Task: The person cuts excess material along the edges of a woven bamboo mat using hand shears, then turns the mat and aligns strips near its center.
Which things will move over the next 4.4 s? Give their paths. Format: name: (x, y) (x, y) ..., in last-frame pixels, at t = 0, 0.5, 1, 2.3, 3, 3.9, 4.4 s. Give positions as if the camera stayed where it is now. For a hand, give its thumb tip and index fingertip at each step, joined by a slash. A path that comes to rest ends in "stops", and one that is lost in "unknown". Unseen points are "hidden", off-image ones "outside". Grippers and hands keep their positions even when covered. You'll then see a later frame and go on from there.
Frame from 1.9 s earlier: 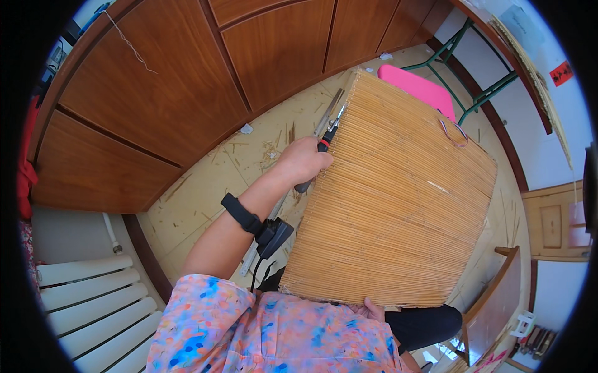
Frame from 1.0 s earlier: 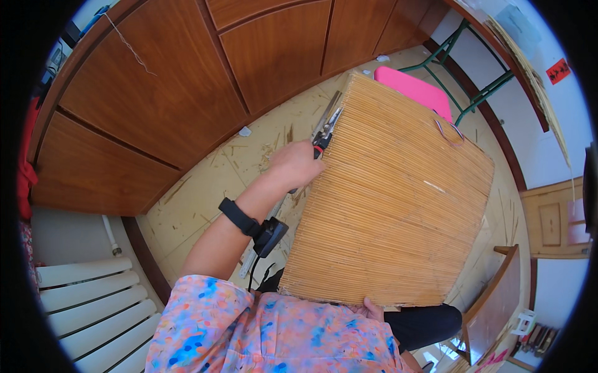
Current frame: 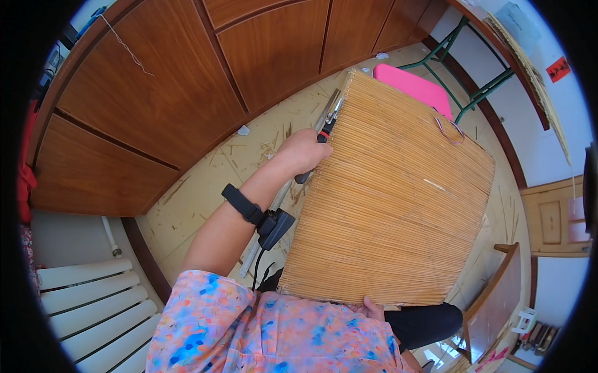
woven bamboo mat: (395, 193) (395, 193) (392, 192) (410, 168) (418, 165) (406, 169) (410, 175)
black and red hand shears: (325, 131) (323, 130) (268, 135) (297, 143) (306, 187) (277, 212) (303, 250)
left hand: (326, 150)/(315, 152) (325, 150)/(317, 154) (273, 150)/(275, 150) (319, 150)/(319, 147) (334, 187)/(329, 183) (266, 249)/(293, 220) (275, 267)/(300, 247)
right hand: (367, 295)/(358, 283) (368, 296)/(359, 283) (375, 296)/(373, 281) (459, 226)/(453, 216) (421, 290)/(431, 281) (393, 235)/(390, 227) (403, 244)/(398, 235)

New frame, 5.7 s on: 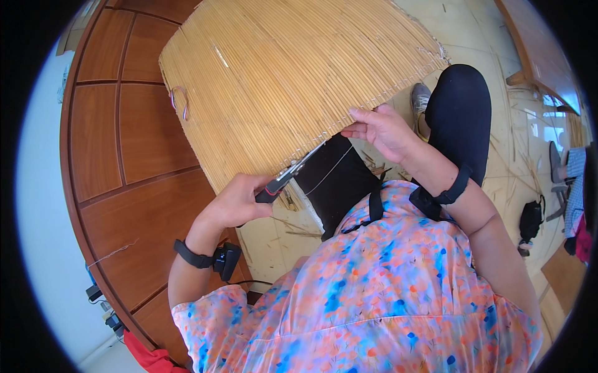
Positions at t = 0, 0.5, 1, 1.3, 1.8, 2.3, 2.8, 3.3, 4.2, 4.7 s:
woven bamboo mat: (280, 61) (286, 57) (293, 49) (292, 52) (291, 49) (280, 52) (276, 64) (286, 59) (285, 46) (284, 42)
black and red hand shears: (282, 179) (282, 177) (307, 164) (215, 106) (222, 71) (231, 64) (212, 83) (214, 79) (214, 78) (215, 89)
left hand: (265, 209)/(272, 197) (264, 204)/(270, 192) (279, 200)/(296, 169) (220, 138)/(211, 108) (224, 99)/(206, 78) (233, 89)/(214, 80) (219, 99)/(201, 95) (221, 95)/(197, 86) (222, 95)/(199, 87) (222, 111)/(199, 98)
right hand: (351, 108)/(339, 105) (372, 101)/(355, 105) (372, 101)/(364, 103) (367, 102)/(359, 100) (399, 82)/(380, 86) (425, 79)/(415, 76) (408, 80)/(398, 84) (417, 80)/(394, 83) (402, 75)/(388, 79) (404, 83)/(390, 82)

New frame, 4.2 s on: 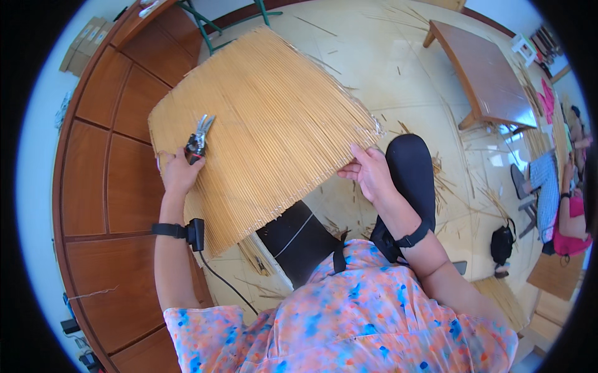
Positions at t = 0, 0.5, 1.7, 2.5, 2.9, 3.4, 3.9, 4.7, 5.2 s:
woven bamboo mat: (257, 121) (257, 119) (260, 120) (259, 119) (258, 118) (248, 121) (239, 119) stops
black and red hand shears: (196, 145) (196, 155) (195, 155) (195, 155) (195, 155) (183, 159) (218, 222) (181, 261) (181, 258)
left hand: (202, 161)/(182, 150) (202, 175)/(182, 161) (198, 175)/(181, 159) (198, 174)/(179, 158) (199, 176)/(181, 159) (188, 182)/(168, 167) (233, 249)/(204, 227) (195, 269)/(193, 259) (191, 261)/(191, 254)
right hand: (352, 143)/(341, 148) (353, 150)/(342, 150) (383, 142)/(363, 144) (380, 146)/(360, 147) (368, 151)/(361, 145) (352, 159)/(349, 151) (358, 157)/(356, 149) (343, 168)/(337, 164) (331, 173)/(324, 168)

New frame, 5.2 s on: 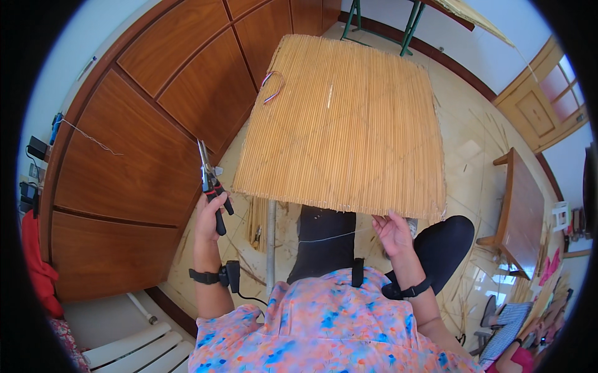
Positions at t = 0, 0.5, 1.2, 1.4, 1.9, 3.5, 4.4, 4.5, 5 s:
woven bamboo mat: (353, 119) (354, 118) (352, 119) (352, 120) (348, 119) (350, 163) (371, 190) (367, 192) (367, 195)
black and red hand shears: (211, 184) (193, 169) (198, 143) (194, 134) (211, 122) (214, 201) (288, 264) (287, 265) (310, 266)
left hand: (221, 195)/(222, 187) (195, 180)/(210, 173) (185, 154)/(217, 149) (188, 138)/(212, 134) (216, 126)/(224, 129) (217, 229)/(236, 200) (289, 290)/(302, 272) (288, 294)/(301, 273) (305, 298)/(321, 270)
right hand: (391, 211)/(386, 203) (392, 208)/(386, 201) (376, 209)/(376, 202) (370, 207)/(371, 198) (373, 198)/(365, 188) (457, 172)/(447, 160) (469, 196)/(462, 195) (465, 196)/(458, 196) (452, 202)/(457, 192)

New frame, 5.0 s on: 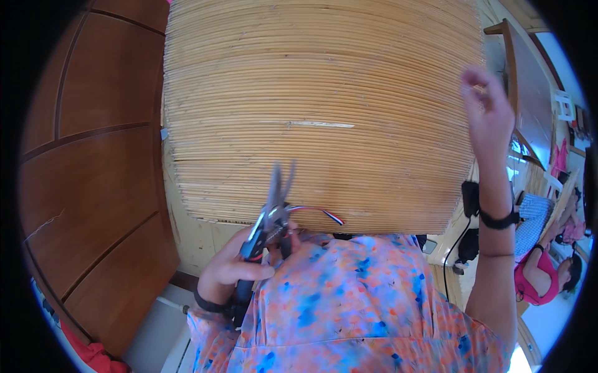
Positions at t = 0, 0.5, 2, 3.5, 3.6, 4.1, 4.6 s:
black and red hand shears: (269, 224) (303, 191) (325, 178) (326, 163) (329, 164) (326, 157) (317, 166)
left hand: (270, 276)/(289, 219) (293, 238)/(328, 217) (322, 212)/(341, 203) (333, 176)/(348, 203) (337, 176)/(347, 202) (341, 165)/(338, 198) (331, 190)/(329, 183)
right hand: (460, 86)/(465, 70) (377, 139)/(371, 128) (373, 122)/(374, 119) stops

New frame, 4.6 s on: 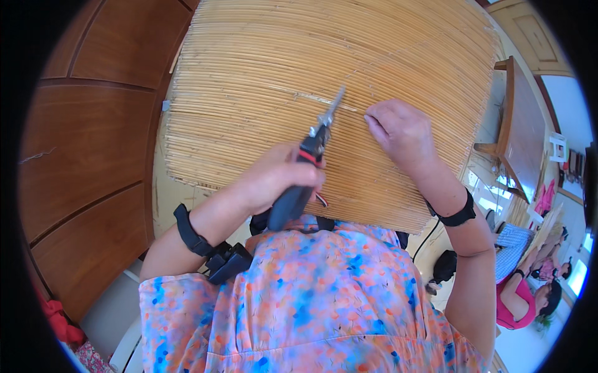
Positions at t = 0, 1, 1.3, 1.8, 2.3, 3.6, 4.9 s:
woven bamboo mat: (327, 79) (327, 79) (327, 79) (341, 86) (337, 82) (344, 67) (333, 97)
black and red hand shears: (313, 149) (331, 159) (378, 160) (496, 225) (421, 203) hidden hidden
left hand: (324, 174)/(322, 170) (321, 201)/(301, 140) (348, 217)/(348, 141) (280, 114)/(287, 73) (274, 114)/(286, 74) (308, 134)/(310, 93) (326, 171)/(334, 137)
right hand: (370, 119)/(373, 115) (315, 211)/(307, 161) (380, 186)/(357, 158) (500, 238)/(496, 218) (423, 204)/(420, 205) (474, 134)/(458, 125) (381, 127)/(379, 115)

